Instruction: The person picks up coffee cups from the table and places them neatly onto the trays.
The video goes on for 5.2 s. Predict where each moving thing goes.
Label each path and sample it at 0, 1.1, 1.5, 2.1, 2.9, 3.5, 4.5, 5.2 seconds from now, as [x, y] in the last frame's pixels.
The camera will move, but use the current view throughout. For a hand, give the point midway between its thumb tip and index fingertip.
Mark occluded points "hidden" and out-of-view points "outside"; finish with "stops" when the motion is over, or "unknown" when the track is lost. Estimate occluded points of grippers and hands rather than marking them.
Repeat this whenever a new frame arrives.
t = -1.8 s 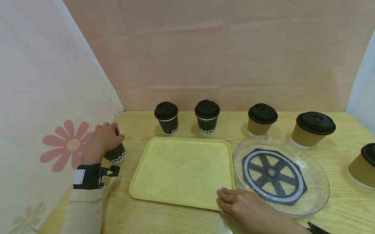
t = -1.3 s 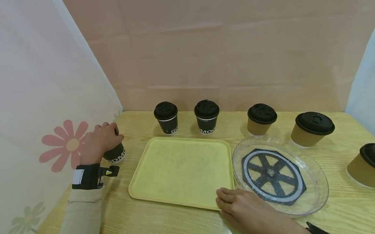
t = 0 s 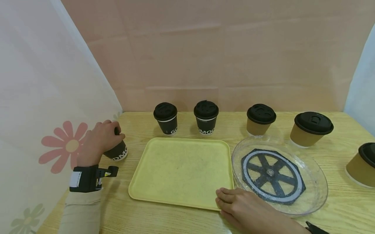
black paper coffee cup with lid: [115, 145] [120, 141] [123, 140] [128, 140] [133, 140] [137, 140] [143, 140] [148, 141]
left hand: [121, 135] [127, 131] [130, 131] [134, 130] [141, 132] [145, 132] [152, 133] [156, 135]

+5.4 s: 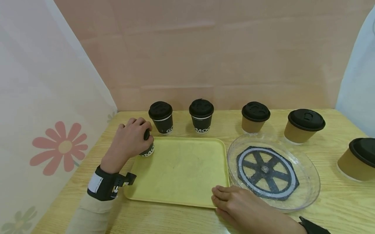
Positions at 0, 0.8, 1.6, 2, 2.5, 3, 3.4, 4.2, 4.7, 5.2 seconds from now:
left hand: [152, 135] [157, 137] [159, 137] [159, 134] [160, 133] [161, 133] [161, 132] [161, 133] [162, 131] [162, 129]

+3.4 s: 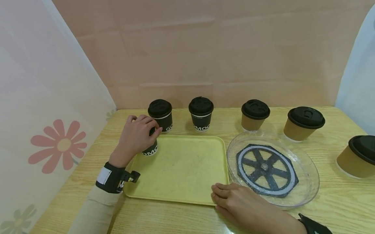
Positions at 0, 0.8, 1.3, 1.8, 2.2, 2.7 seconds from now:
left hand: [161, 130] [161, 131] [162, 129] [162, 127] [159, 123] [158, 116]

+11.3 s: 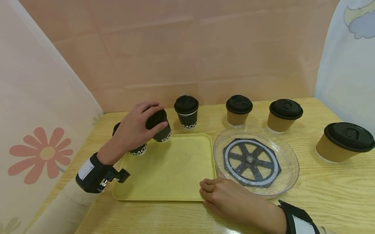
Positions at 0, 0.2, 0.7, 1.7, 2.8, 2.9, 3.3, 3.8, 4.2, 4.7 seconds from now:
black paper coffee cup with lid: [158, 125] [158, 127] [158, 129] [157, 138] [157, 155] [157, 155] [158, 158] [159, 160] stops
left hand: [167, 117] [166, 118] [165, 121] [166, 130] [169, 147] [168, 148] [169, 152] [171, 156] stops

